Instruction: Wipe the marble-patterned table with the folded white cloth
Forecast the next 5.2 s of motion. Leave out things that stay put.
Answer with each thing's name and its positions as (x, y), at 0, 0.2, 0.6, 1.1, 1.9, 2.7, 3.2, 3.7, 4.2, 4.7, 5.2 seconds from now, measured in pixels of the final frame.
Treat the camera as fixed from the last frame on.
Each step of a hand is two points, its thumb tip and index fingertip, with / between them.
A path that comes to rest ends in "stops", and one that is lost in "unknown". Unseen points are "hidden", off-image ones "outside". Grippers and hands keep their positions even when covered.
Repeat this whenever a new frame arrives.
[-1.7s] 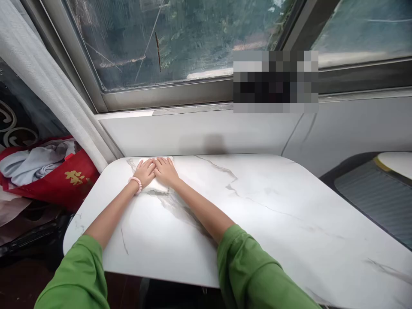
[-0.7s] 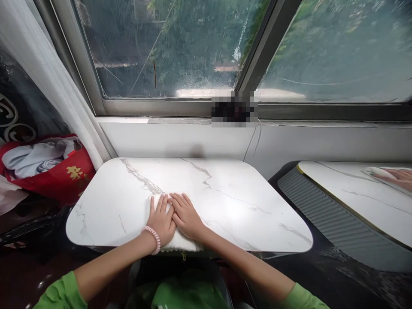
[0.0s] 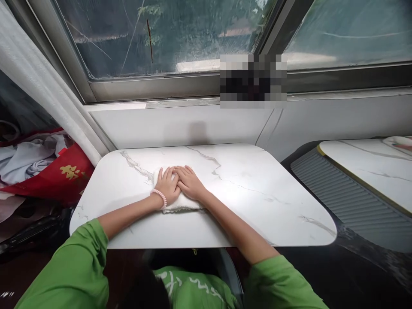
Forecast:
folded white cloth: (178, 191) (177, 179) (180, 160) (202, 198) (213, 183) (222, 177) (290, 218) (282, 201) (252, 154) (254, 158) (261, 201)
left hand: (178, 185)/(178, 173) (177, 173)/(178, 164) (179, 154)/(180, 149) (206, 193)/(203, 178) (217, 175)/(216, 165) (227, 170)/(223, 160) (305, 220)/(295, 198) (293, 197)/(285, 181) (259, 148)/(256, 141) (260, 153)/(256, 145) (267, 198)/(262, 182)
right hand: (178, 181)/(170, 173) (177, 169)/(170, 163) (181, 152)/(175, 149) (206, 188)/(196, 178) (218, 170)/(209, 164) (227, 167)/(217, 161) (302, 212)/(285, 197) (290, 190)/(275, 178) (259, 145)/(248, 142) (260, 151)/(250, 146) (265, 192)/(253, 179)

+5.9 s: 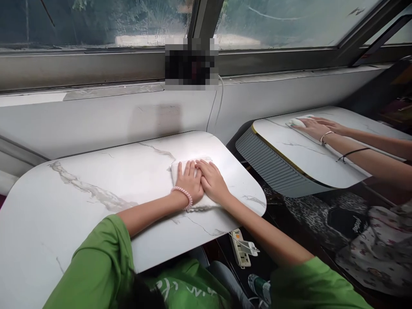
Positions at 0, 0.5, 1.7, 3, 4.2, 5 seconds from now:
folded white cloth: (196, 185) (182, 146) (195, 218) (160, 162) (144, 171) (139, 168)
left hand: (202, 180)/(199, 166) (185, 139)/(185, 134) (203, 217)/(200, 195) (162, 158)/(162, 148) (145, 163)/(147, 154) (140, 162)/(142, 153)
right hand: (202, 176)/(191, 166) (186, 137)/(180, 134) (201, 210)/(191, 195) (163, 155)/(157, 149) (146, 160)/(141, 156) (141, 160)/(136, 154)

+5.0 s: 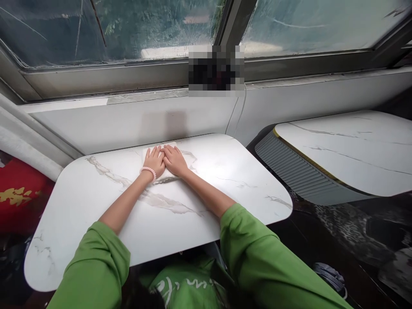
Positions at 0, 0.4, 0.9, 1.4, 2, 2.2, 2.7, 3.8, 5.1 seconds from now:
folded white cloth: (162, 164) (169, 212) (157, 221) (143, 164) (141, 179) (132, 211) (120, 246) (104, 188) (91, 170)
left hand: (164, 159)/(165, 151) (170, 205)/(171, 191) (157, 213)/(158, 198) (143, 159)/(145, 152) (139, 174)/(141, 163) (132, 206)/(134, 190) (120, 237)/(125, 215) (106, 183)/(110, 171) (92, 163)/(98, 155)
right hand: (165, 156)/(159, 151) (172, 201)/(164, 195) (159, 209)/(150, 201) (143, 156)/(139, 154) (140, 171)/(136, 165) (132, 203)/(127, 191) (118, 236)/(113, 218) (106, 178)/(103, 174) (92, 160)/(89, 158)

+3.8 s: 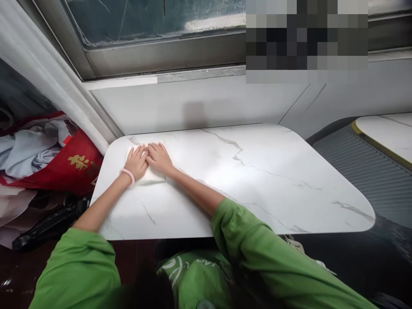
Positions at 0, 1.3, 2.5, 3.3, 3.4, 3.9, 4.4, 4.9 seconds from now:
folded white cloth: (145, 166) (132, 148) (127, 219) (142, 156) (143, 156) (160, 203) (165, 183) (166, 143)
left hand: (147, 162)/(150, 151) (133, 142)/(138, 136) (125, 212)/(125, 196) (142, 150)/(144, 142) (142, 150)/(144, 142) (158, 196)/(159, 181) (163, 176)/(163, 164) (167, 138)/(170, 131)
right hand: (149, 157)/(145, 153) (134, 139)/(131, 137) (125, 210)/(119, 201) (142, 147)/(138, 143) (143, 146)/(138, 143) (160, 193)/(151, 182) (164, 173)/(157, 166) (169, 134)/(164, 133)

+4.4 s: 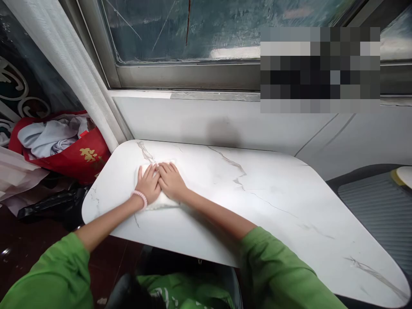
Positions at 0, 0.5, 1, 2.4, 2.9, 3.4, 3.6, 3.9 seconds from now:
folded white cloth: (158, 187) (169, 150) (175, 175) (204, 154) (220, 193) (245, 219) (238, 185) (233, 162)
left hand: (158, 181)/(162, 169) (171, 146)/(176, 140) (178, 169)/(181, 161) (207, 150)/(211, 145) (228, 188)/(228, 175) (252, 217)/(252, 199) (244, 179)/(248, 170) (240, 155)/(243, 150)
right hand: (159, 178)/(154, 170) (174, 143)/(169, 141) (181, 166)/(176, 159) (211, 148)/(204, 144) (230, 183)/(220, 174) (255, 211)/(241, 195) (248, 175)/(239, 167) (241, 154)/(233, 148)

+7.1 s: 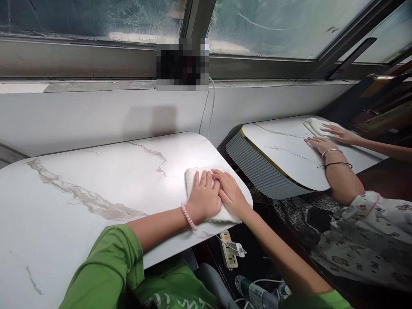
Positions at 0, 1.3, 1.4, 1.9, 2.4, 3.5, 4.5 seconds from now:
folded white cloth: (213, 196) (173, 211) (173, 225) (150, 190) (136, 161) (123, 239) (114, 194)
left hand: (219, 194)/(216, 179) (175, 209)/(175, 191) (176, 221)/(177, 201) (150, 184)/(152, 173) (133, 158)/(136, 150) (118, 234)/(122, 213) (110, 187)/(113, 176)
right hand: (217, 188)/(207, 177) (176, 203)/(169, 191) (176, 215)/(169, 200) (151, 180)/(145, 173) (137, 155)/(131, 151) (119, 229)/(113, 212) (114, 184)/(107, 177)

